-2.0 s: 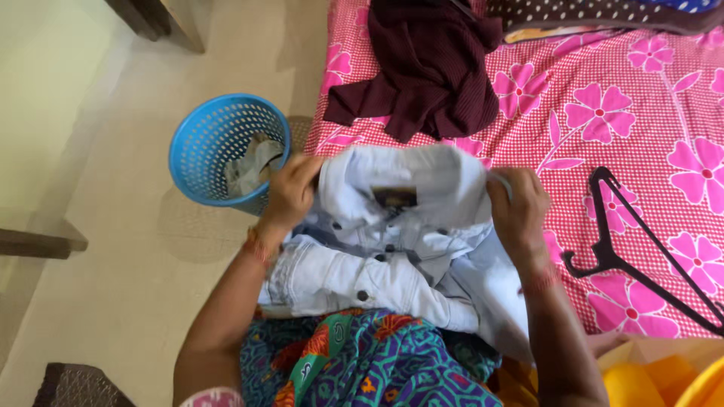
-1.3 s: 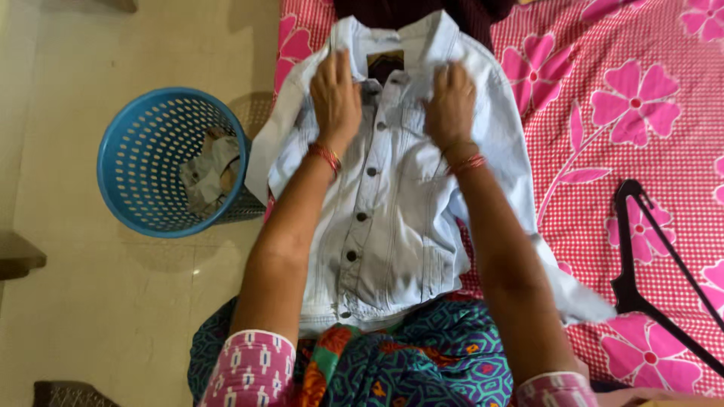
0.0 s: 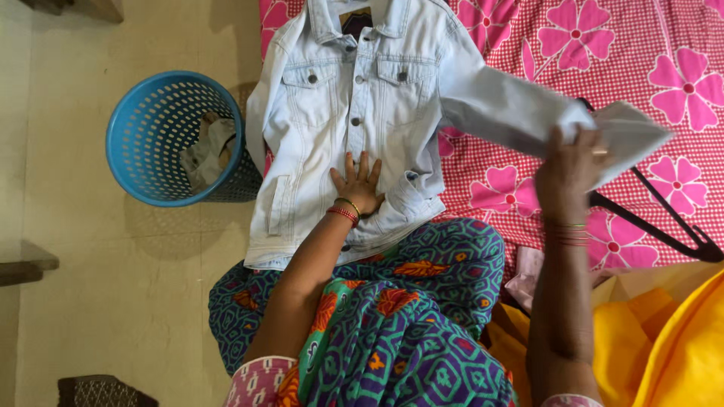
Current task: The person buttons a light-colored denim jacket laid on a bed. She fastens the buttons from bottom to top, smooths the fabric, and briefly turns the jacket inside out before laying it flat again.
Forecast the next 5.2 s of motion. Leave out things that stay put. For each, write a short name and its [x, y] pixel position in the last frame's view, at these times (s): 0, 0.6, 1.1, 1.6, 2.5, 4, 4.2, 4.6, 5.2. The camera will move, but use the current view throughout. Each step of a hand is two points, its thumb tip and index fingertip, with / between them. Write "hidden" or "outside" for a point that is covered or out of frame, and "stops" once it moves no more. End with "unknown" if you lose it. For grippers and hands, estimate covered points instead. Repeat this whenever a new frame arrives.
light blue denim jacket: [356, 127] [357, 129] [363, 134] [368, 127] [358, 141] [361, 146] [354, 147] [349, 159] [370, 147]
left hand: [386, 195]/[377, 161] [386, 187]/[379, 160] [420, 217]/[413, 178] [393, 212]/[398, 187] [452, 271]/[464, 259] [269, 227]/[267, 218] [269, 231]/[267, 221] [282, 257]/[258, 233] [301, 190]/[296, 178]
right hand: [558, 155]/[558, 136] [412, 196]/[426, 171] [459, 208]/[459, 190] [462, 137]/[462, 138] [452, 148]/[471, 122] [384, 261]/[376, 253] [398, 254]/[382, 234] [359, 264]/[346, 239] [322, 228]/[312, 197]

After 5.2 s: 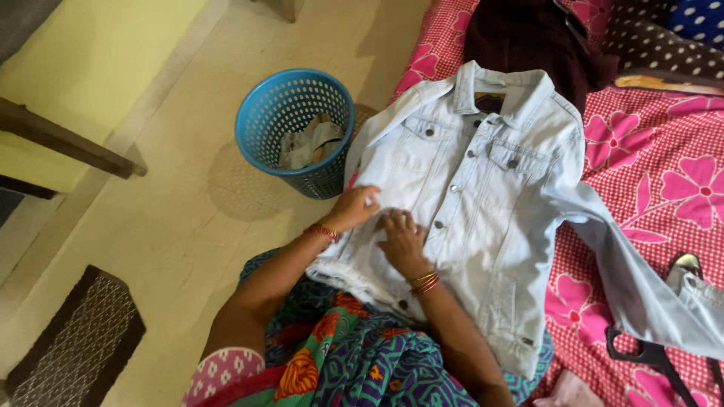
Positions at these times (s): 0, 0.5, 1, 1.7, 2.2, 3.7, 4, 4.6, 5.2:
left hand: [378, 205]/[379, 192] [410, 129]/[402, 103] [364, 119]/[364, 121] [353, 122]/[349, 115] [348, 104]/[347, 105] [426, 215]/[429, 177] [424, 244]/[431, 205] [426, 243]/[430, 206] [417, 253]/[414, 249]
right hand: [379, 246]/[385, 215] [374, 243]/[379, 213] [375, 251]/[377, 215] [373, 244]/[379, 211] [376, 240]/[382, 207] [395, 246]/[393, 235] [431, 270]/[433, 237] [462, 228]/[478, 212] [436, 255]/[437, 261]

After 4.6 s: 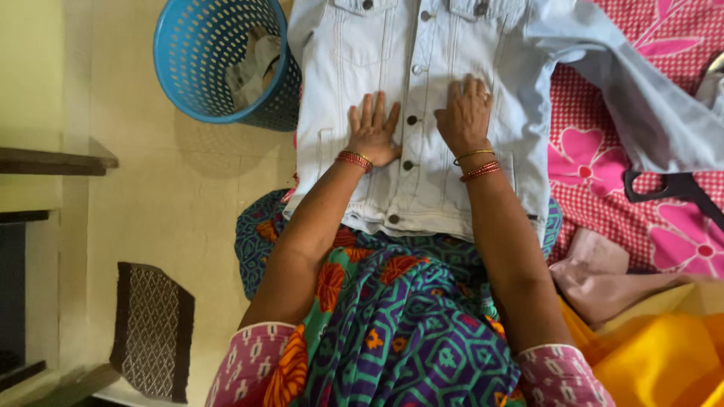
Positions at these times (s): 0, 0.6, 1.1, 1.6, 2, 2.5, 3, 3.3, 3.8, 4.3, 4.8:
light blue denim jacket: [421, 79] [418, 89] [415, 95] [413, 90] [415, 93] [416, 93] [414, 95] [414, 97] [411, 97] [413, 96] [413, 79]
left hand: [402, 147]/[395, 101] [396, 160]/[392, 158] [396, 172]/[394, 167] [392, 170]/[394, 163] [397, 163]/[394, 161] [395, 162]/[392, 162] [391, 167]/[388, 165] [396, 172]/[391, 169] [392, 171]/[388, 171] [394, 160]/[391, 155] [398, 116]/[395, 115]
right hand: [439, 115]/[455, 88] [417, 158]/[419, 164] [408, 169]/[404, 168] [398, 169]/[408, 164] [401, 172]/[405, 168] [398, 171]/[410, 167] [399, 174]/[406, 173] [402, 171]/[401, 171] [395, 184]/[397, 177] [399, 169]/[403, 170] [409, 144]/[414, 136]

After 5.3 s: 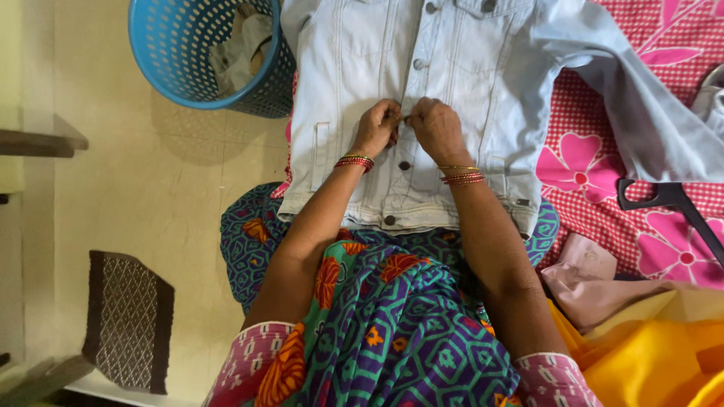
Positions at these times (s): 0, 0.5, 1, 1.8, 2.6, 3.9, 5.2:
light blue denim jacket: [421, 75] [419, 77] [420, 77] [421, 75] [415, 76] [417, 81] [403, 88]
left hand: [400, 115]/[399, 114] [406, 123]/[400, 116] [406, 127]/[400, 118] [405, 127]/[405, 114] [395, 127]/[398, 112] [398, 171]/[390, 159] [394, 178]/[383, 170]
right hand: [412, 116]/[418, 115] [414, 116]/[418, 117] [412, 118]/[414, 116] [413, 116]/[411, 118] [415, 115]/[419, 101] [414, 131]/[417, 122] [395, 171]/[402, 168]

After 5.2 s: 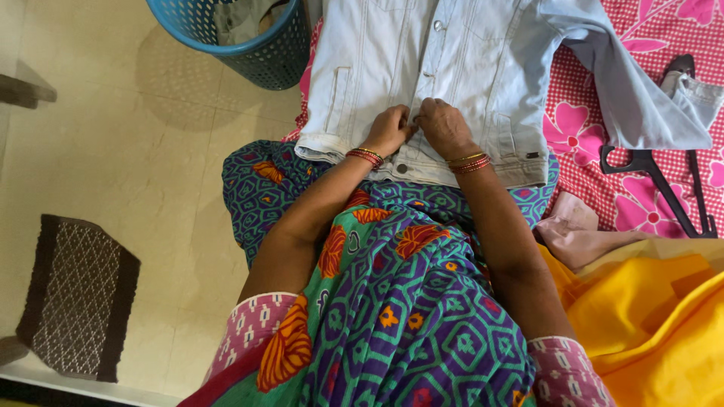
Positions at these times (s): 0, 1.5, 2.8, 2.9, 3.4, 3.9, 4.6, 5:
light blue denim jacket: [437, 40] [444, 40] [443, 41] [442, 42] [442, 38] [440, 44] [432, 66] [443, 55]
left hand: [414, 129]/[405, 121] [416, 122]/[401, 128] [419, 142]/[421, 136] [419, 142]/[421, 138] [428, 141]/[424, 133] [421, 123]/[410, 133] [414, 134]/[404, 127] [407, 128]/[403, 132]
right hand: [419, 119]/[426, 116] [422, 115]/[428, 110] [418, 116]/[429, 116] [421, 115]/[428, 115] [441, 90]/[442, 96] [418, 152]/[429, 135] [443, 150]/[443, 150] [428, 181]/[425, 162]

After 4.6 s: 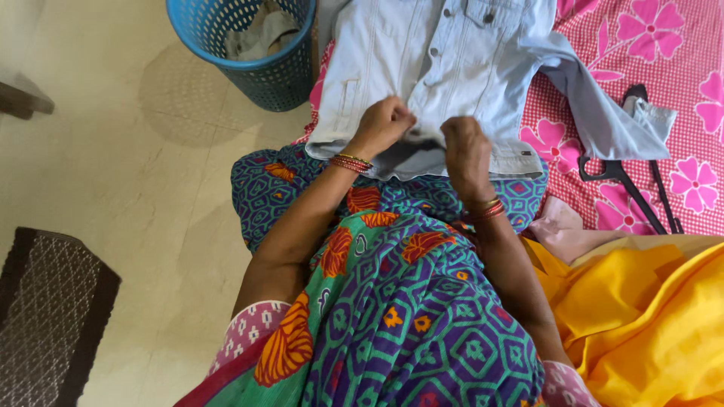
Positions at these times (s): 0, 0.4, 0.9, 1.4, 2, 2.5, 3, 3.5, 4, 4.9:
light blue denim jacket: [436, 59] [442, 55] [431, 53] [434, 53] [433, 45] stops
left hand: [417, 121]/[408, 117] [410, 120]/[405, 125] [408, 149]/[397, 152] [398, 110]/[396, 116] [400, 117]/[396, 120] [407, 119]/[390, 115] [414, 126]/[412, 126] [413, 120]/[416, 124] [411, 117]/[411, 126] [412, 117]/[408, 112]
right hand: [446, 127]/[447, 127] [430, 164]/[428, 145] [419, 153]/[420, 151] [423, 138]/[422, 135] [417, 107]/[417, 92] [415, 96]/[421, 94] [415, 116]/[415, 118] [421, 121]/[426, 117] [421, 119]/[425, 116] [417, 118]/[424, 109]

